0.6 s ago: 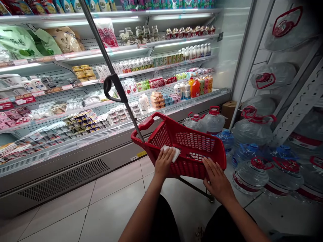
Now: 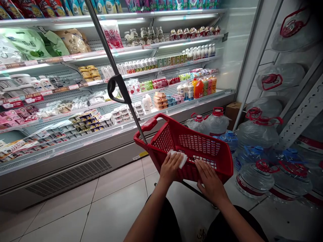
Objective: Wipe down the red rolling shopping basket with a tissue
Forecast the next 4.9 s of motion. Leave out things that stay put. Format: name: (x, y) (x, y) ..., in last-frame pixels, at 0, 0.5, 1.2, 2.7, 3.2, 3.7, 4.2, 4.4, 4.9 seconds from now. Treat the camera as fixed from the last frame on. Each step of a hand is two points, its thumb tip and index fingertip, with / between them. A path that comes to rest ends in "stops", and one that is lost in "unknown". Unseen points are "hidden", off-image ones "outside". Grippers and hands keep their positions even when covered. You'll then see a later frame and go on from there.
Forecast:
red rolling shopping basket: (188, 150) (192, 152) (197, 156) (193, 151) (190, 150) (188, 147) (186, 145) (185, 144) (183, 142)
white tissue: (179, 158) (174, 158) (164, 154) (173, 153) (178, 154) (182, 155) (185, 156) (197, 164) (196, 167)
left hand: (177, 163)/(183, 156) (176, 164)/(179, 155) (160, 160)/(166, 150) (175, 162)/(178, 152) (179, 163)/(183, 152) (182, 164)/(187, 153) (186, 165)/(190, 155) (196, 173)/(202, 163) (197, 176)/(201, 166)
right hand: (201, 178)/(196, 163) (205, 178)/(203, 163) (191, 175)/(188, 161) (199, 176)/(195, 159) (205, 177)/(204, 160) (207, 184)/(203, 165) (209, 186)/(207, 167) (207, 185)/(206, 166) (208, 187)/(204, 167)

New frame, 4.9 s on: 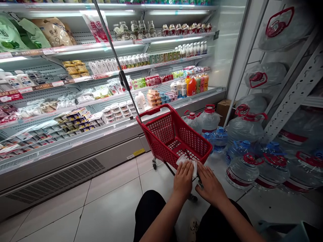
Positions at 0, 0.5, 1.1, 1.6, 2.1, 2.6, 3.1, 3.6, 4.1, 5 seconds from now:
red rolling shopping basket: (176, 140) (174, 138) (175, 139) (176, 138) (172, 140) (171, 140) (168, 142) stops
white tissue: (188, 163) (183, 165) (186, 161) (191, 161) (195, 163) (192, 165) (190, 162) (191, 163) (174, 167) (170, 167)
left hand: (189, 172)/(193, 162) (185, 175)/(189, 164) (176, 172)/(182, 158) (180, 163)/(182, 152) (175, 167)/(179, 154) (173, 168)/(173, 151) (168, 171)/(169, 160) (168, 176)/(168, 162) (163, 178)/(165, 163) (160, 175)/(158, 161)
right hand: (199, 182)/(195, 163) (193, 176)/(192, 159) (198, 168)/(189, 156) (188, 170)/(183, 158) (201, 177)/(189, 165) (193, 174)/(185, 162) (198, 175)/(186, 164) (193, 174)/(181, 163) (183, 178)/(169, 171) (180, 179)/(166, 172)

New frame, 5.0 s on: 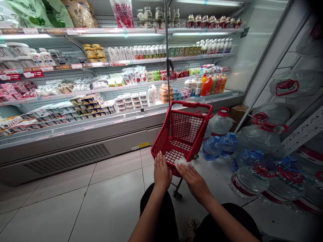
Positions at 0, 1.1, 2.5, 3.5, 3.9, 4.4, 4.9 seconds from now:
red rolling shopping basket: (180, 138) (184, 141) (193, 146) (190, 144) stops
white tissue: (181, 163) (184, 154) (202, 152) (230, 143) (227, 142) (219, 142) (204, 149)
left hand: (168, 169)/(168, 156) (160, 173)/(158, 157) (183, 166)/(183, 152) (203, 164)/(202, 149) (191, 165)/(193, 152) (191, 169)/(192, 154) (185, 174)/(185, 157)
right hand: (190, 176)/(177, 167) (191, 164)/(180, 154) (206, 165)/(197, 152) (234, 154)/(223, 140) (233, 153)/(222, 140) (225, 152)/(214, 140) (211, 157)/(200, 146)

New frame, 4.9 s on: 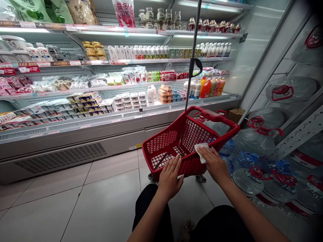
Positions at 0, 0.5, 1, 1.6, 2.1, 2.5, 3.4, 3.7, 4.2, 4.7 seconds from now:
white tissue: (201, 151) (200, 152) (195, 157) (179, 165) (177, 167) (176, 167) (171, 168) (189, 160) (195, 156) (197, 153)
left hand: (182, 175)/(183, 159) (172, 177)/(172, 162) (164, 181)/(163, 166) (162, 181)/(161, 166) (155, 184)/(154, 165) (154, 183)/(154, 164) (163, 182)/(165, 164) (161, 179)/(163, 162) (164, 178)/(168, 162) (168, 174)/(171, 160)
right hand: (208, 159)/(198, 147) (206, 161)/(195, 149) (200, 167)/(189, 154) (184, 172)/(173, 162) (181, 175)/(169, 165) (184, 176)/(171, 165) (179, 177)/(167, 167) (197, 170)/(184, 157) (203, 164)/(190, 153) (205, 161)/(191, 151)

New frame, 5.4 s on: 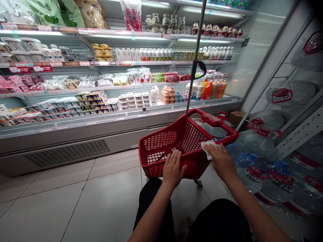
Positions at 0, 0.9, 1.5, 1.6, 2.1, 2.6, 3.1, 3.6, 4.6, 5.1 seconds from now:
white tissue: (208, 147) (221, 142) (219, 141) (219, 141) (202, 146) (193, 150) (190, 150) (182, 156) (180, 156) (162, 164)
left hand: (185, 165)/(182, 151) (195, 165)/(194, 151) (192, 164)/(191, 151) (190, 165)/(188, 152) (185, 165)/(184, 153) (180, 166)/(179, 154) (173, 166)/(174, 154) (167, 166)/(170, 156) (158, 170)/(163, 161) (151, 173)/(153, 156)
right hand: (214, 156)/(202, 145) (227, 151)/(216, 138) (228, 152)/(217, 138) (225, 151)/(215, 137) (211, 155)/(198, 145) (201, 159)/(189, 149) (198, 159)/(186, 149) (188, 165)/(177, 155) (188, 165)/(176, 155) (170, 172)/(157, 164)

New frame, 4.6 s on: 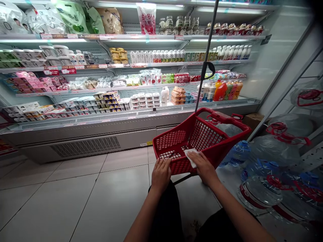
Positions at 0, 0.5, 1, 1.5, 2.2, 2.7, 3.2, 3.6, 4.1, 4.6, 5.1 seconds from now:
red rolling shopping basket: (197, 143) (199, 146) (203, 147) (205, 147) (208, 149) (206, 148) (205, 147) (203, 149) (202, 149) (202, 146) (201, 145)
white tissue: (191, 155) (172, 162) (168, 161) (180, 162) (192, 162) (209, 157) (188, 160) (212, 156) (226, 154) (238, 149) (248, 147)
left hand: (168, 168)/(173, 159) (161, 170)/(163, 153) (162, 166)/(163, 153) (168, 170)/(173, 160) (175, 171)/(181, 158) (171, 170)/(178, 157) (170, 169)/(176, 157) (169, 168)/(174, 156) (184, 170)/(190, 156) (198, 169)/(201, 154) (209, 165)/(216, 151)
right hand: (198, 165)/(186, 154) (179, 171)/(167, 161) (171, 173)/(161, 164) (184, 170)/(174, 160) (198, 172)/(187, 160) (215, 167)/(204, 153) (194, 169)/(181, 157) (218, 164)/(205, 151) (232, 166)/(220, 151) (246, 160)/(233, 144) (255, 161)/(241, 144)

